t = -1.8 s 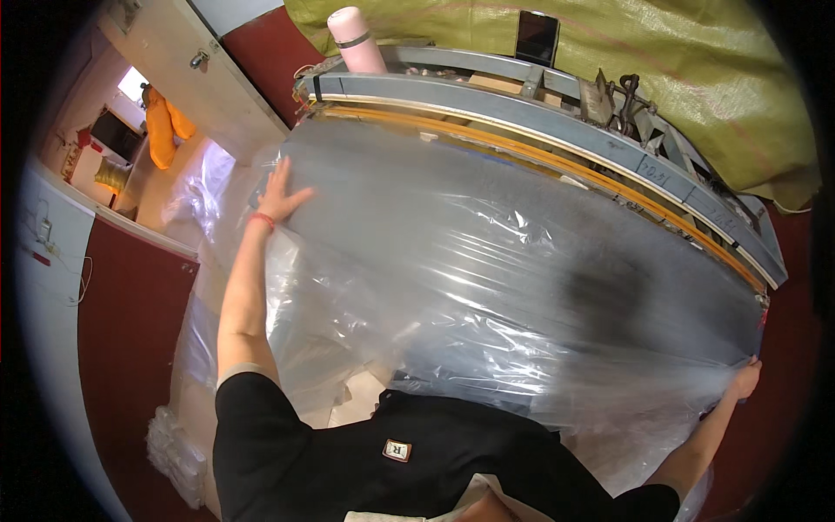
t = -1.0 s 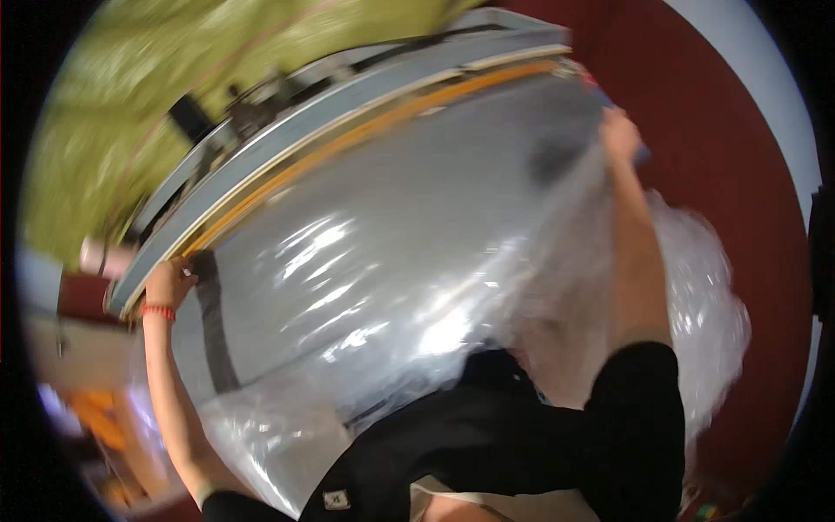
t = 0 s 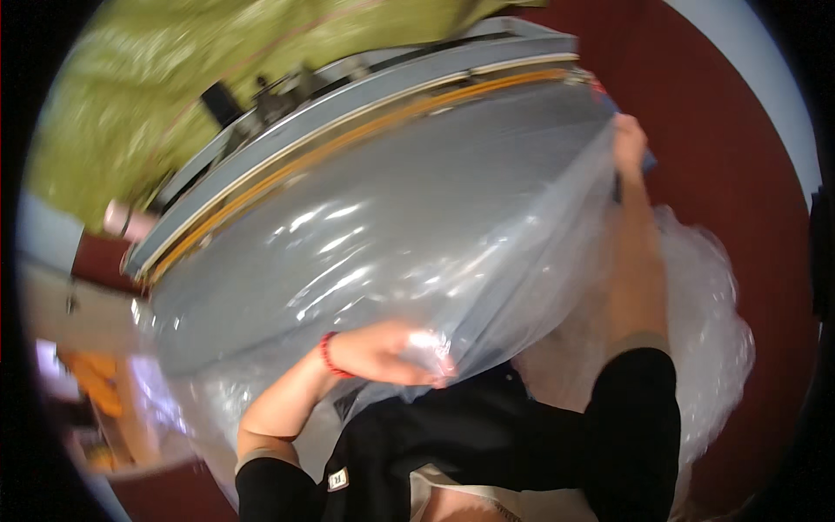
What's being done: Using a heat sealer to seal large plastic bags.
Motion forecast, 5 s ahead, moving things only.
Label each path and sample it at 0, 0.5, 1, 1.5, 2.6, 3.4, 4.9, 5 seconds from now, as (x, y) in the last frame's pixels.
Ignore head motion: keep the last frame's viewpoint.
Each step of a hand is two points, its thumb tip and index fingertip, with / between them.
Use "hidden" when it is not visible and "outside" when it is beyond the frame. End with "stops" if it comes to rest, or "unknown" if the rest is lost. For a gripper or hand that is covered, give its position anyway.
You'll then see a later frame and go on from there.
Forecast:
large clear plastic bag: (404, 287) (316, 332) (329, 313) (337, 309) (363, 256) (332, 267) (334, 324) (329, 321)
left hand: (428, 383)/(451, 371) (146, 397)/(141, 382) (196, 339)/(180, 325) (231, 298)/(216, 276) (167, 265)/(173, 270) (166, 265)/(167, 265) (193, 298)/(182, 291) (182, 297)/(180, 293)
right hand: (621, 119)/(618, 117) (623, 117)/(626, 121) (626, 118)/(629, 122) (636, 119)/(636, 123) (561, 78)/(563, 84) (555, 64)/(563, 65) (571, 144)/(579, 148) (576, 146)/(583, 150)

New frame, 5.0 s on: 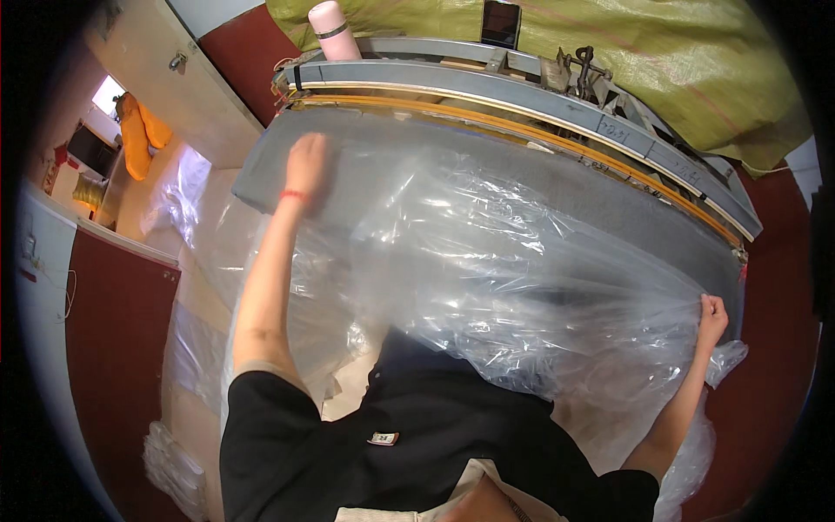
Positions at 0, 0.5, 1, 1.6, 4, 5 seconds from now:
large clear plastic bag: (470, 281) (465, 283) (455, 283) (460, 288) (486, 278) (449, 237)
left hand: (329, 144)/(326, 138) (360, 136)/(360, 127) (334, 153)/(329, 135) (345, 186)/(357, 164) (470, 198)/(459, 189) (303, 147)/(284, 129)
right hand: (707, 296)/(708, 302) (707, 296)/(709, 302) (709, 298)/(710, 304) (709, 293)/(710, 300) (537, 151)/(540, 115) (741, 302)/(742, 308)

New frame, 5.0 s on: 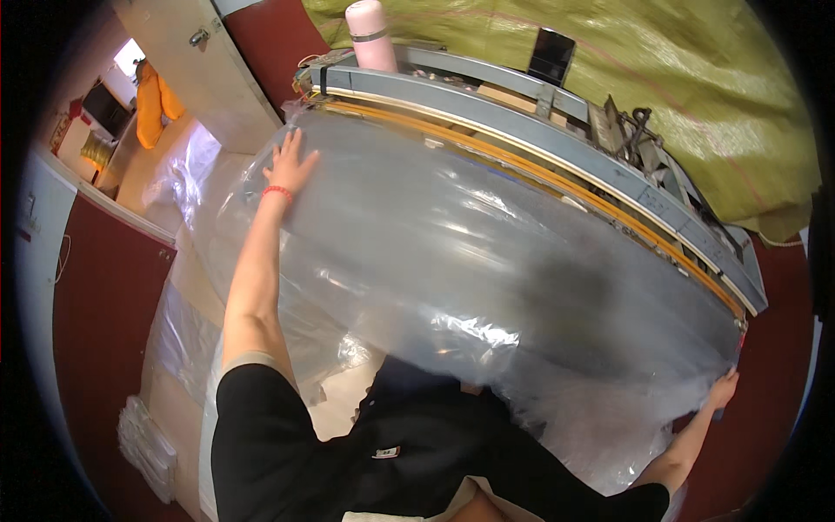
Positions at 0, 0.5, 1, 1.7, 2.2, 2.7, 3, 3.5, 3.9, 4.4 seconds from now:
large clear plastic bag: (463, 281) (411, 293) (370, 308) (244, 367) (315, 367) (358, 300) (445, 335) (544, 342) (564, 351) (572, 366)
left hand: (317, 157)/(299, 133) (247, 133)/(247, 124) (249, 277)/(250, 274) (230, 301)/(227, 308) (169, 293)/(171, 273) (218, 430)/(220, 419) (331, 301)/(333, 280) (605, 273)/(603, 271) (612, 282)/(602, 283) (607, 277)/(604, 279)
right hand: (734, 366)/(733, 371) (747, 349)/(737, 361) (742, 293)/(742, 295) (265, 351)/(254, 316) (517, 239)/(511, 222) (586, 265)/(567, 252) (621, 291)/(607, 272) (679, 308)/(661, 291) (661, 309)/(653, 308) (686, 325)/(679, 321)

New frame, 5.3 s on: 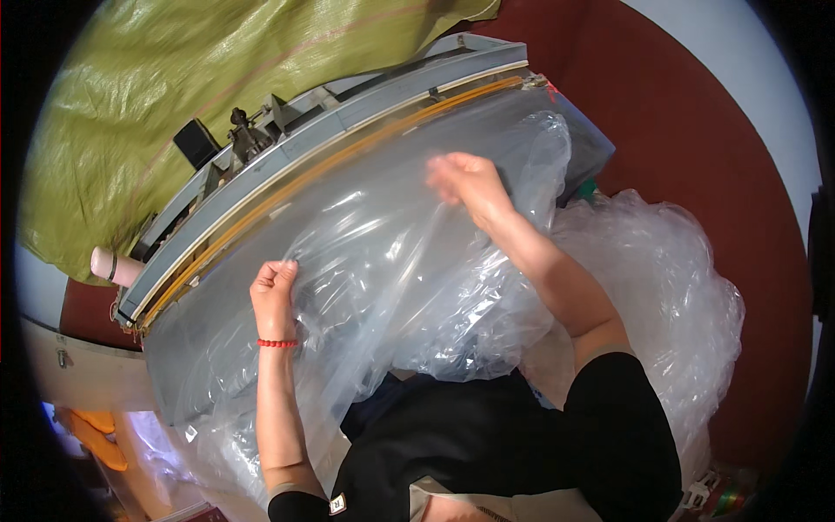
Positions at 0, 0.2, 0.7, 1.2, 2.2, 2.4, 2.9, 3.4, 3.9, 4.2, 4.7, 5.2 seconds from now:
large clear plastic bag: (391, 294) (422, 278) (443, 272) (373, 329) (373, 329) (356, 299) (341, 283) (342, 285) (296, 327) (323, 343) (360, 321) (370, 321)
left hand: (288, 262)/(289, 269) (319, 290)/(315, 298) (305, 308)/(303, 316) (237, 341)/(239, 349) (237, 325)/(232, 323) (173, 312)/(177, 308) (172, 285)/(177, 293) (168, 294)/(171, 296) (158, 346)/(152, 343) (192, 363)/(191, 359) (233, 336)/(212, 313) (290, 346)/(283, 323)
right hand: (440, 160)/(435, 167) (490, 137)/(491, 143) (546, 123)/(558, 124) (557, 111)/(564, 112) (602, 105)/(600, 104) (552, 80)/(552, 84) (482, 90)/(487, 92) (494, 88)/(498, 87) (300, 200)/(307, 191) (395, 153)/(403, 154) (541, 131)/(547, 133) (543, 131)/(550, 133)

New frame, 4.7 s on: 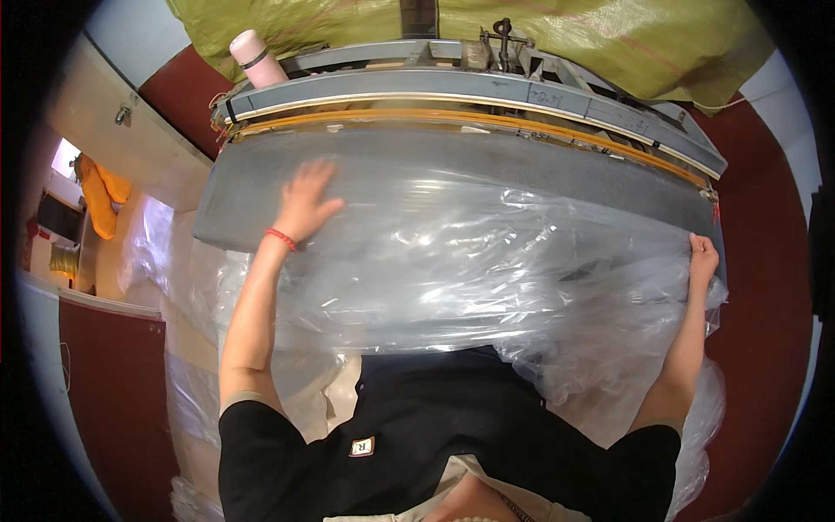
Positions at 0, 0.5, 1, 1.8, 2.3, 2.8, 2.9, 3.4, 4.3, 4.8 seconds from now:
large clear plastic bag: (470, 274) (481, 280) (441, 268) (443, 257) (466, 237) (473, 232) (470, 238) (494, 262) (446, 266) (490, 276)
left hand: (335, 203)/(328, 169) (402, 253)/(411, 228) (280, 170)/(282, 172) (301, 151)/(297, 155) (257, 130)/(259, 136) (253, 131)/(262, 130) (254, 131)/(262, 131) (220, 222)/(215, 214) (171, 240)/(169, 233) (486, 186)/(483, 131)
right hand: (691, 233)/(693, 238) (693, 235)/(695, 240) (695, 236)/(698, 241) (702, 233)/(701, 238) (671, 165)/(669, 170) (685, 171)/(686, 173) (686, 171)/(686, 173) (721, 278)/(730, 294) (591, 111)/(581, 102) (538, 150)/(545, 151)

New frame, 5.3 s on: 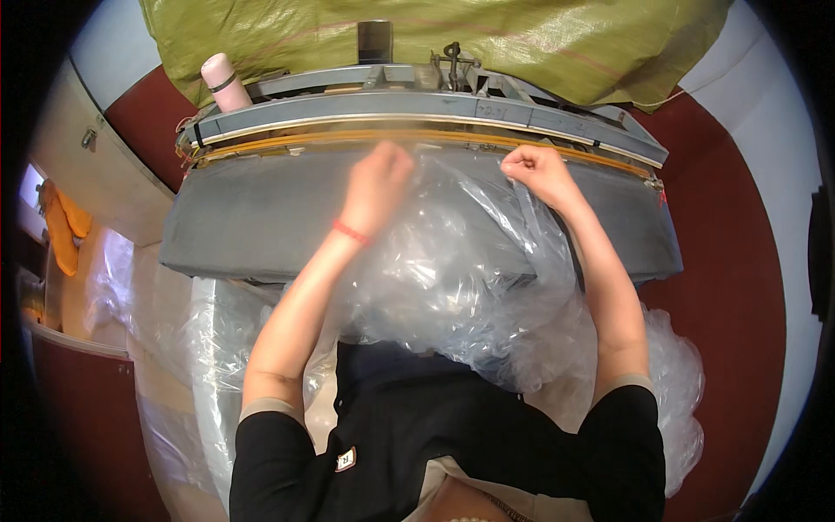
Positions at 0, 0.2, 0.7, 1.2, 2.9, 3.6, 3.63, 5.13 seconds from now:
large clear plastic bag: (450, 281) (434, 281) (403, 291) (422, 291) (477, 261) (500, 286) (499, 286) (487, 302)
left hand: (412, 164)/(402, 165) (398, 179)/(385, 179) (366, 189)/(361, 185) (378, 306)/(388, 307) (192, 160)/(191, 158) (601, 341)/(608, 335) (602, 343)/(612, 339) (621, 341)/(630, 332)
right hand: (508, 171)/(510, 169) (521, 187)/(521, 189) (385, 190)/(373, 167) (460, 139)/(454, 146) (660, 220)/(664, 229) stops

